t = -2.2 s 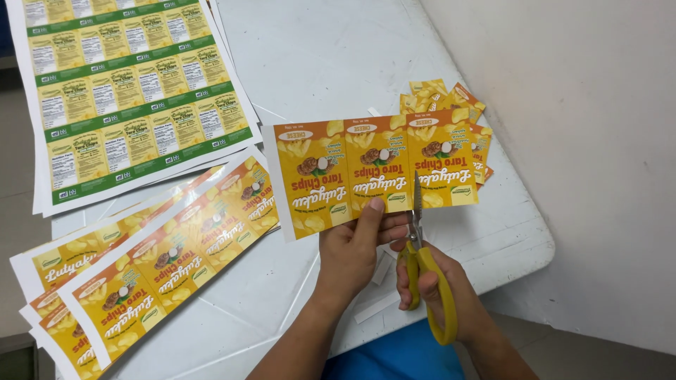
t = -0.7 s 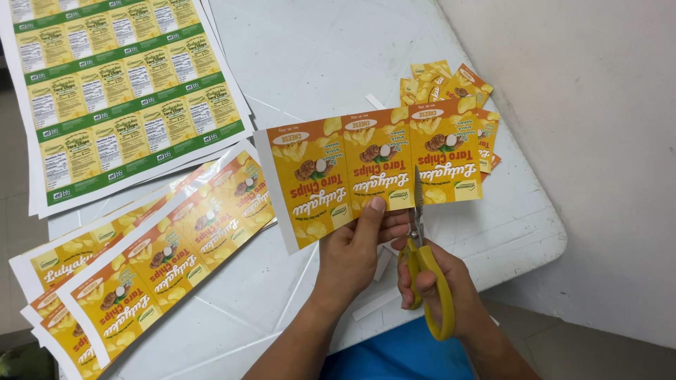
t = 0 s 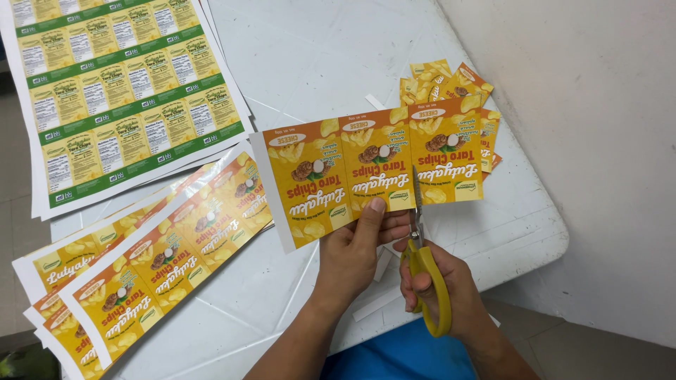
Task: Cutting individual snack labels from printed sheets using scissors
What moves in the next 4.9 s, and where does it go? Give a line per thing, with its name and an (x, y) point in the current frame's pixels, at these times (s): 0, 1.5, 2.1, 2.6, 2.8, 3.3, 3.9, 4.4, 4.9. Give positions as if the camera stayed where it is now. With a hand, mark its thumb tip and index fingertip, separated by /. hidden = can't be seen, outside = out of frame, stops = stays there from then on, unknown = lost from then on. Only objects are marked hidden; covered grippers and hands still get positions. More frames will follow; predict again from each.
yellow-handled scissors: (421, 253) (418, 241) (426, 235) (427, 231) (426, 231) (434, 228) (435, 222) (424, 214) (433, 238)
taro chips label strip with white edge: (369, 172) (377, 166) (386, 173) (386, 174) (385, 174) (394, 179) (392, 179) (348, 171) (318, 161)
left hand: (379, 200)/(395, 200) (366, 199)/(368, 192) (372, 202)/(379, 199) (372, 203)/(381, 199) (373, 204)/(380, 197) (377, 208)/(388, 203) (379, 209)/(390, 204) (363, 190)/(379, 204) (342, 182)/(347, 187)
right hand: (416, 276)/(392, 254) (416, 266)/(390, 240) (427, 257)/(396, 245) (423, 253)/(405, 252) (420, 253)/(399, 239) (435, 250)/(406, 248) (431, 240)/(408, 241) (426, 212)/(407, 246) (405, 257)/(408, 231)

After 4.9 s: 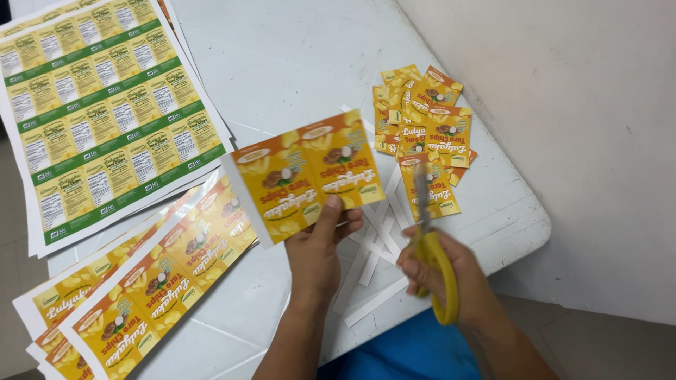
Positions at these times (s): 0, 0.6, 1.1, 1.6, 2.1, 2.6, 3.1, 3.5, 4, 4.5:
yellow-handled scissors: (429, 241) (468, 188) (458, 189) (454, 195) (500, 198) (518, 209) (474, 235) (431, 293) (421, 293) (420, 290)
taro chips label strip with white edge: (305, 176) (346, 181) (326, 169) stops
single taro chips label: (431, 186) (431, 186) (431, 186) (424, 196) (461, 242) (440, 222) (413, 214) (361, 197) (354, 207) (359, 210)
left hand: (331, 194)/(338, 198) (362, 201)/(376, 218) (380, 212)/(385, 222) (413, 201)/(384, 183) (442, 224)/(434, 230) outside (415, 222)/(420, 219) (376, 207)/(379, 197) (369, 212)/(373, 200) (373, 216)/(377, 204)
right hand: (402, 262)/(403, 235) (440, 208)/(478, 183) (433, 213)/(470, 185) (430, 225)/(462, 191) (468, 230)/(483, 197) (478, 227)/(489, 206) (444, 252)/(446, 227) (443, 317)/(400, 285) (429, 320)/(393, 289) (426, 316)/(392, 285)

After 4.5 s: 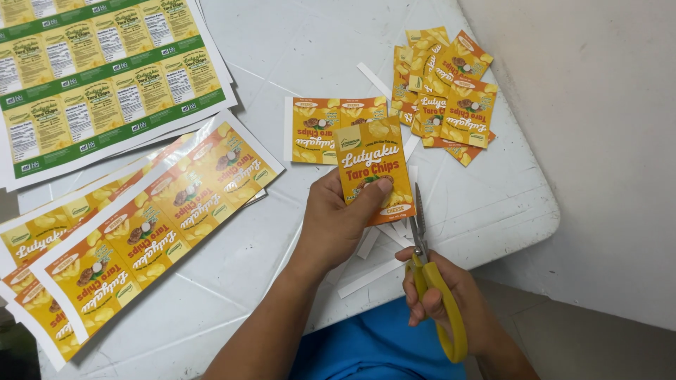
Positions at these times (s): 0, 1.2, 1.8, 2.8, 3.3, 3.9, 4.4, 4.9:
yellow-handled scissors: (425, 266) (424, 266) (423, 264) (425, 262) (429, 256) (433, 253) (434, 249) (437, 244)
single taro chips label: (376, 172) (377, 176) (376, 175) (383, 181) (388, 186) (393, 191) (394, 193) (396, 196)
left hand: (387, 182)/(391, 170) (388, 186)/(393, 175) (387, 186)/(393, 175) (396, 190)/(403, 180) (401, 197)/(406, 187) (405, 200)/(412, 196) (408, 202)/(413, 200) (411, 206)/(415, 201)
right hand: (431, 293)/(393, 258) (426, 295)/(397, 262) (420, 277)/(399, 264) (422, 275)/(400, 262) (425, 280)/(402, 256) (434, 282)/(403, 255) (423, 275)/(405, 254) (436, 271)/(410, 257)

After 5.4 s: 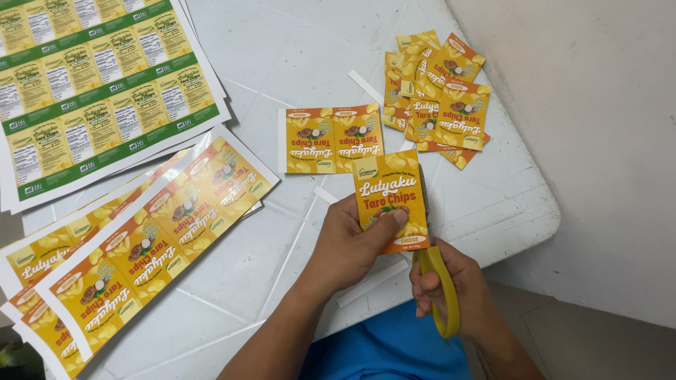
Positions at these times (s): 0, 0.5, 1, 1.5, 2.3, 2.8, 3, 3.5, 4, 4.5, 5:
yellow-handled scissors: (432, 248) (432, 244) (435, 241) (434, 238) (521, 269) (524, 280) (534, 284) (491, 292) (496, 287) (428, 304) (396, 311)
taro chips label strip with white edge: (331, 138) (331, 138) (331, 138) (331, 138) (331, 138) (365, 125) (366, 126) (366, 129) (373, 127) (318, 154) (338, 185)
single taro chips label: (391, 203) (392, 205) (395, 207) (394, 207) (464, 84) stops
left hand: (402, 213)/(408, 208) (405, 216)/(410, 207) (407, 219)/(414, 210) (408, 218)/(415, 209) (444, 117)/(404, 99) (336, 142)/(294, 100) (339, 140)/(296, 106) (352, 141)/(303, 81) (342, 135)/(309, 105) (275, 173)/(271, 156) (299, 196)/(303, 192)
right hand: (422, 277)/(408, 263) (420, 269)/(406, 254) (430, 269)/(408, 255) (423, 262)/(414, 259) (546, 294)/(479, 266) (543, 304)/(493, 277) (580, 307)/(490, 278) (500, 314)/(461, 279) (497, 308)/(464, 278) (438, 330)/(400, 306) (407, 346)/(369, 302)

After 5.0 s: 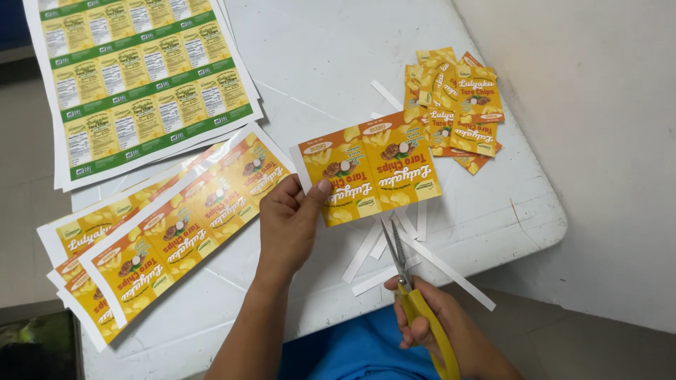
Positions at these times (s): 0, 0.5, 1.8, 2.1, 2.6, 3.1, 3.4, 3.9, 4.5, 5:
yellow-handled scissors: (410, 294) (402, 278) (400, 275) (400, 273) (401, 272) (402, 272) (403, 272) (403, 270) (404, 262) (403, 259)
taro chips label strip with white edge: (368, 169) (369, 188) (366, 191) (367, 189) (369, 188) (370, 188) (370, 188) (368, 187) (379, 201) (375, 198)
left hand: (327, 183)/(330, 180) (334, 199)/(337, 202) (334, 203)/(335, 213) (334, 203)/(340, 199) (334, 202)/(338, 209) (350, 216)/(348, 199) (349, 215)/(348, 202) (348, 214)/(348, 201) (356, 221)/(355, 207) (354, 219)/(356, 204)
right hand: (421, 321)/(383, 288) (405, 305)/(377, 270) (399, 300)/(376, 270) (396, 301)/(376, 272) (393, 302)/(378, 271) (395, 299)/(380, 272) (392, 297)/(381, 271) (393, 297)/(382, 270) (399, 287)/(379, 263) (392, 283)/(379, 262)

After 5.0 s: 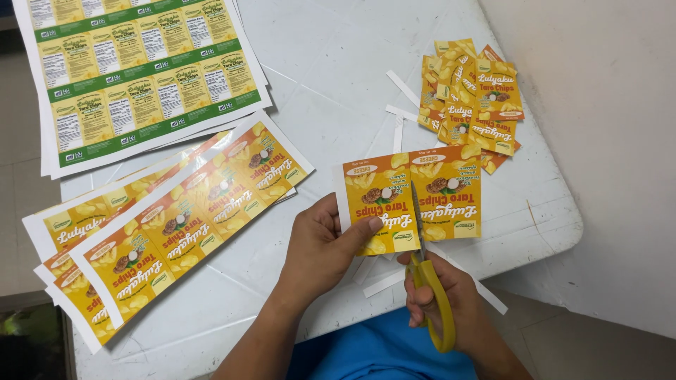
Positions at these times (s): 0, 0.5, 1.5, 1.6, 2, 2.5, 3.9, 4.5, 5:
yellow-handled scissors: (424, 262) (424, 260) (430, 257) (430, 257) (434, 254) (432, 246) (490, 213) (472, 223) (424, 299)
taro chips label strip with white edge: (408, 199) (408, 199) (414, 206) (413, 206) (409, 212) (392, 212) (408, 257) (413, 204) (365, 193)
single taro chips label: hidden hidden hidden hidden hidden (450, 197) (493, 131) stops
left hand: (379, 220)/(379, 203) (379, 220)/(377, 206) (387, 227)/(386, 209) (388, 227)/(387, 210) (392, 230)/(389, 217) (390, 228)/(388, 213) (394, 262)/(401, 211) (405, 249)/(413, 224) (349, 207)/(363, 193)
right hand: (415, 288)/(396, 264) (412, 285)/(396, 264) (420, 284)/(402, 266) (417, 283)/(400, 260) (433, 281)/(407, 274) (420, 271)/(403, 255) (448, 237)/(458, 210) (424, 239)/(435, 225) (440, 340)/(395, 297)

